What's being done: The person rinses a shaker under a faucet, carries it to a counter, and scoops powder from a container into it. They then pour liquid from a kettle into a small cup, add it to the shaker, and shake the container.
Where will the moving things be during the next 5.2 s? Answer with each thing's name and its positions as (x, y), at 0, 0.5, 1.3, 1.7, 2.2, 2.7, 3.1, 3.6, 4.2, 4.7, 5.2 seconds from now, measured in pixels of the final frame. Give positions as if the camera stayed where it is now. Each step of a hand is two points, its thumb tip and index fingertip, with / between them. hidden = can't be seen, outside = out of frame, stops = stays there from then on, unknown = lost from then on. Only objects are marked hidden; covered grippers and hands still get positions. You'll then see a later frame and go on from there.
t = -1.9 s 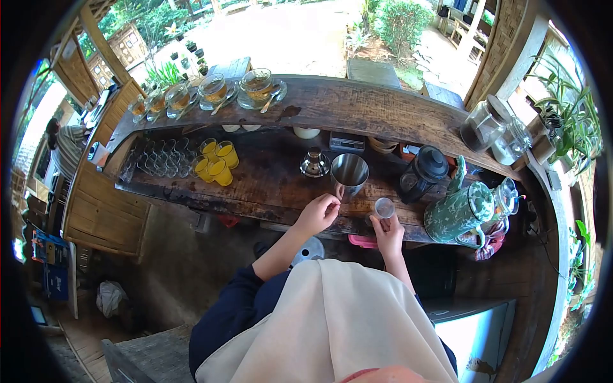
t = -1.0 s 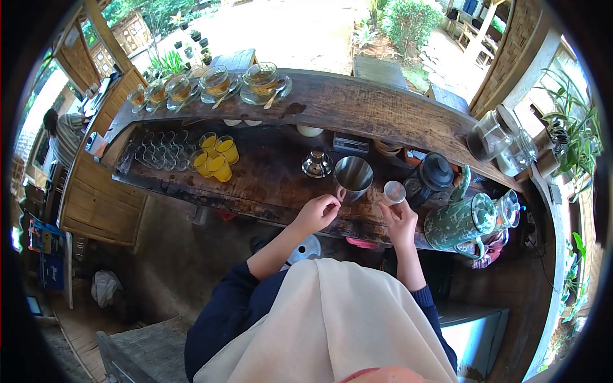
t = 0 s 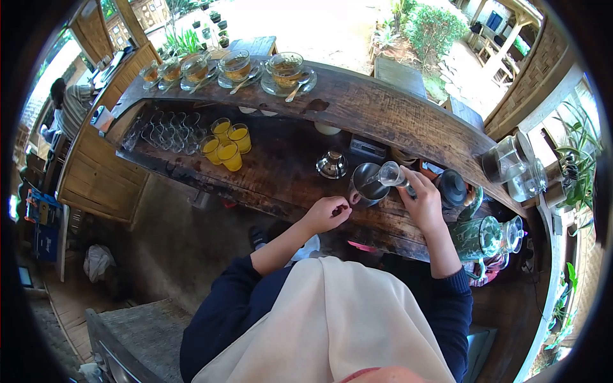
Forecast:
small clear measuring cup: (392, 175) (388, 173) (390, 175) (387, 181) (428, 197) (439, 233) stops
green marbled enamel kettle: (473, 239) (473, 239) (473, 239) (473, 239) (473, 239) (473, 239) (473, 239) (480, 242) (481, 229) (478, 224) (474, 222)
left hand: (349, 212)/(346, 210) (349, 212)/(346, 209) (348, 211)/(346, 209) (348, 211)/(345, 209) (349, 211)/(347, 208) (347, 210)/(346, 209) (347, 212)/(346, 210) (347, 212)/(347, 211) (348, 212)/(347, 210) (364, 215)/(349, 184) (359, 215)/(348, 180)
right hand: (401, 188)/(403, 167) (407, 179)/(399, 161) (407, 175)/(393, 164) (406, 178)/(394, 165) (417, 210)/(429, 196) (427, 235)/(436, 230) (426, 240)/(437, 234) (441, 250)/(470, 261) (446, 235)/(474, 249) (446, 240)/(470, 245) (432, 235)/(453, 226)

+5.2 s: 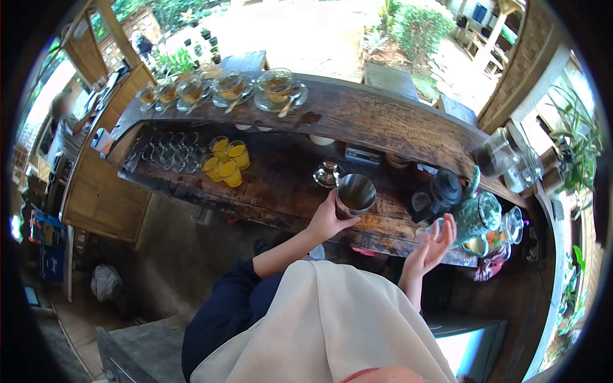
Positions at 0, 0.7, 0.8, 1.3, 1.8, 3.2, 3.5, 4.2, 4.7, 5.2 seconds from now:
steel shaker body: (354, 196) (278, 194) (271, 192) (255, 182) (253, 181) (252, 185) (250, 185) (249, 188) (251, 188) (236, 183)
domed steel shaker lid: (327, 174) (328, 172) (327, 174) (331, 172) (319, 177) (251, 172) (253, 174) (243, 175) (246, 176) (249, 170)
left hand: (358, 220)/(344, 188) (290, 217)/(273, 187) (283, 217)/(268, 186) (268, 205)/(251, 180) (266, 205)/(251, 179) (268, 206)/(254, 180) (268, 206)/(253, 179) stops
right hand: (429, 234)/(448, 223) (320, 184)/(342, 164) (317, 183)/(338, 162) (322, 168)/(337, 160) (311, 170)/(318, 163) (237, 178)/(239, 158) (237, 181)/(242, 159) (227, 172)/(223, 156) (227, 161)/(235, 159) (226, 169)/(232, 151)

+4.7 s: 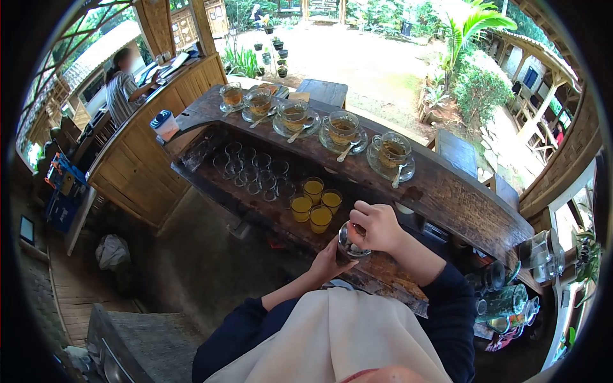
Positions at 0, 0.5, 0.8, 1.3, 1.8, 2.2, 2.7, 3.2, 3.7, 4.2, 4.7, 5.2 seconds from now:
steel shaker body: (350, 247) (349, 245) (349, 246) (350, 243) (351, 242) (352, 239) (352, 239) (373, 242) (373, 244) (372, 248) (377, 247) (372, 255)
domed steel shaker lid: (355, 239) (357, 234) (357, 234) (361, 233) (360, 231) (361, 228) (361, 228) (397, 225) (396, 227) (395, 227) (405, 227) (398, 233)
left hand: (355, 263)/(343, 233) (356, 264)/(342, 232) (361, 262)/(344, 226) (364, 259)/(347, 222) (365, 258)/(348, 222) (364, 255)/(347, 220) (365, 255)/(348, 218) (373, 263)/(366, 226) (373, 265)/(364, 227) (374, 271)/(366, 229) (379, 270)/(369, 222) (376, 278)/(368, 231)
right hand: (350, 225)/(360, 225) (345, 231)/(355, 215) (346, 234)/(351, 220) (351, 231)/(355, 221) (352, 228)/(355, 221) (352, 224)/(357, 216) (352, 223)/(357, 215) (396, 213)/(397, 214) (392, 219)/(394, 216) (390, 218)/(394, 217) (402, 220)/(407, 208) (389, 228)/(395, 215)

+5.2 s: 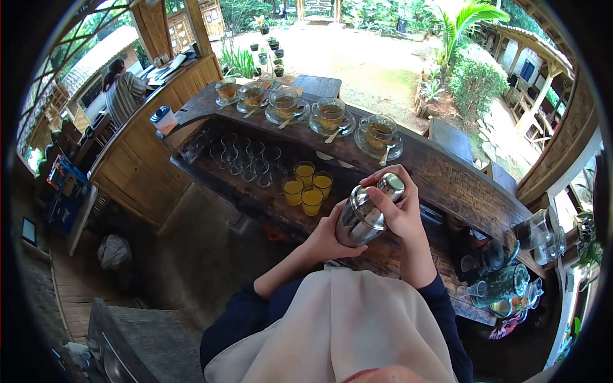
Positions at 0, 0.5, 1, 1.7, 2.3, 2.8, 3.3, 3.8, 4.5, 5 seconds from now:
steel shaker body: (357, 223) (362, 229) (353, 225) (287, 228) (278, 241) (290, 244) (278, 259) (288, 247) (284, 234) (281, 233)
domed steel shaker lid: (379, 196) (387, 205) (380, 202) (296, 195) (291, 215) (309, 222) (306, 254) (311, 233) (307, 217) (304, 215)
left hand: (364, 250)/(355, 204) (365, 256)/(359, 202) (363, 250)/(354, 188) (310, 248)/(281, 198) (299, 258)/(268, 207) (310, 262)/(286, 206) (294, 283)/(288, 216) (306, 273)/(292, 210) (305, 259)/(284, 199) (303, 253)/(278, 197)
right hand: (370, 191)/(376, 179) (376, 200)/(384, 187) (365, 197)/(375, 179) (281, 193)/(287, 172) (283, 220)/(282, 192) (296, 229)/(300, 201) (316, 269)/(316, 240) (307, 227)/(317, 205) (304, 204)/(321, 192) (299, 197)/(318, 190)

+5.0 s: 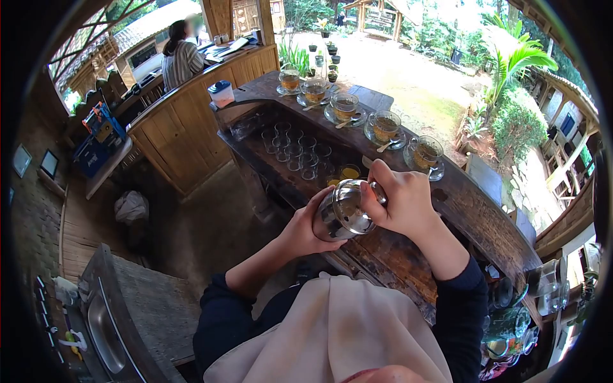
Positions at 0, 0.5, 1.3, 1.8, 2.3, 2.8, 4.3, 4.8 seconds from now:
steel shaker body: (332, 217) (331, 220) (332, 221) (333, 238) (337, 244) (339, 240) (367, 143) (354, 148)
domed steel shaker lid: (362, 203) (360, 206) (360, 209) (366, 230) (370, 231) (373, 222) (377, 144) (358, 149)
left hand: (343, 243)/(334, 185) (341, 247)/(333, 189) (342, 251)/(332, 189) (339, 270)/(348, 201) (340, 276)/(352, 208) (347, 272)/(362, 206) (368, 139)/(384, 155) (364, 146)/(376, 162)
right hand: (362, 186)/(378, 184) (359, 190)/(376, 187) (351, 202)/(374, 193) (350, 265)/(348, 216) (355, 252)/(356, 214) (372, 244)/(365, 205) (355, 158)/(368, 130) (343, 160)/(347, 134)

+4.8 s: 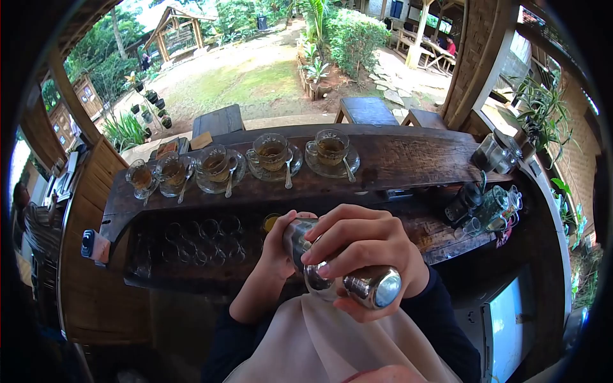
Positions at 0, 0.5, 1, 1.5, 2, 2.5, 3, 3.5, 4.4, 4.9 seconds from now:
steel shaker body: (303, 243) (301, 210) (304, 230) (279, 211) (213, 211) (204, 233) (212, 271) (264, 299) (559, 209) (576, 234)
domed steel shaker lid: (352, 280) (382, 216) (361, 290) (317, 226) (245, 277) (252, 334) (277, 363) (335, 381) (552, 284) (562, 289)
left hand: (288, 211)/(314, 217) (265, 215)/(285, 181) (267, 198)/(312, 195) (257, 168)/(293, 169) (179, 185)/(234, 168) (157, 196)/(212, 162) (151, 243)/(208, 176) (195, 272)/(252, 182) (538, 154)/(555, 155) (573, 187)/(587, 191)
right hand: (344, 301)/(327, 277) (386, 239)/(373, 181) (345, 311)/(340, 294) (287, 245)/(294, 226) (228, 305)/(222, 303) (242, 339)/(231, 344) (252, 334)/(242, 345) (308, 364)/(308, 373) (541, 270)/(564, 260) (562, 267)/(574, 266)

